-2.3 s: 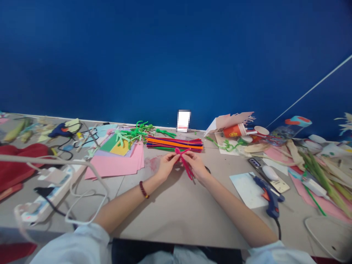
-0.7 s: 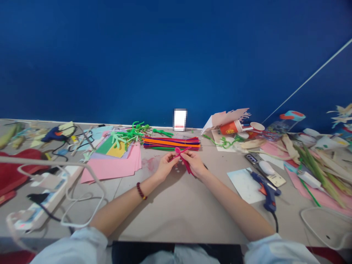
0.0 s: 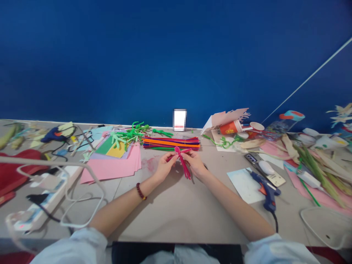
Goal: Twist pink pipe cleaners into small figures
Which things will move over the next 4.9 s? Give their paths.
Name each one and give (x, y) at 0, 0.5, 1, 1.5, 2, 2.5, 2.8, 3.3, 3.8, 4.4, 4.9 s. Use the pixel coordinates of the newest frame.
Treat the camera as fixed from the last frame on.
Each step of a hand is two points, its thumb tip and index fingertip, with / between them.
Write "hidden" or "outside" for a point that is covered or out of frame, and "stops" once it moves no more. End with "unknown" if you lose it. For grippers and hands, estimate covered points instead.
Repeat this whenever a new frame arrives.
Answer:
left hand: (179, 156)/(178, 157) (178, 155)/(177, 156) (180, 157)/(179, 157) (176, 153)/(175, 156) (179, 160)/(178, 162) (176, 161)/(180, 159) (172, 154)/(176, 154) (176, 157)/(176, 159) (176, 163)/(178, 163) (169, 153)/(174, 152) (178, 163)/(176, 166)
right hand: (181, 154)/(182, 154) (181, 155)/(181, 154) (183, 152)/(182, 153) (179, 155)/(181, 158) (180, 155)/(181, 158) (184, 152)/(185, 157) (180, 154)/(182, 158) (181, 153)/(183, 155) (182, 152)/(184, 157) (176, 157)/(178, 160) (183, 152)/(185, 156)

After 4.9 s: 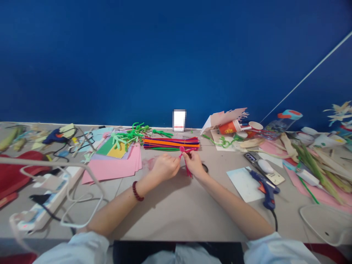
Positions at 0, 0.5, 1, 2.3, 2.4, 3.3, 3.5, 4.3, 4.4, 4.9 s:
left hand: (178, 162)/(176, 165) (174, 160)/(174, 163) (177, 157)/(180, 156) (178, 155)/(177, 157) (179, 155)/(179, 156) (178, 156)/(178, 157) (174, 155)/(177, 156) (179, 163)/(184, 158) (177, 163)/(184, 158) (174, 154)/(178, 154)

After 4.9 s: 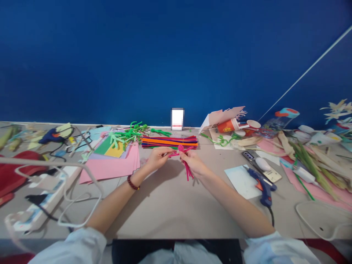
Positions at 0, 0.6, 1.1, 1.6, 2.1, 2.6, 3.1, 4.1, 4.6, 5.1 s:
left hand: (172, 153)/(176, 153) (175, 155)/(175, 156) (175, 153)/(173, 156) (175, 154)/(173, 158) (176, 160)/(177, 162) (175, 153)/(175, 156) (175, 156)/(174, 160) (172, 155)/(176, 154) (175, 158)/(173, 160) (173, 159)/(176, 160)

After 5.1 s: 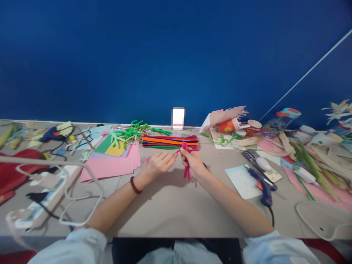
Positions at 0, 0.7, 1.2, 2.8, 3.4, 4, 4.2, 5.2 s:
left hand: (174, 158)/(176, 159) (173, 149)/(172, 151) (174, 153)/(172, 158) (173, 154)/(172, 158) (175, 159)/(177, 162) (175, 153)/(176, 153) (173, 158)/(177, 159) (174, 157)/(175, 157)

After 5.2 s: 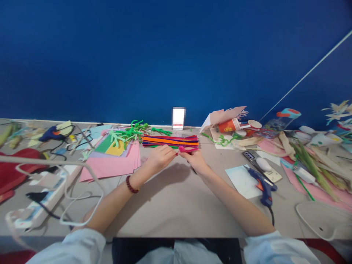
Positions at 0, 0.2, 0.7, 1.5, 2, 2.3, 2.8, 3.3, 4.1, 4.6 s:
left hand: (175, 157)/(175, 157) (174, 158)/(176, 160) (176, 155)/(175, 155) (175, 157)/(178, 156) (176, 153)/(176, 157) (177, 154)/(176, 157) (174, 155)/(175, 156) (176, 153)/(178, 148) (175, 156)/(177, 156) (173, 151)/(174, 150)

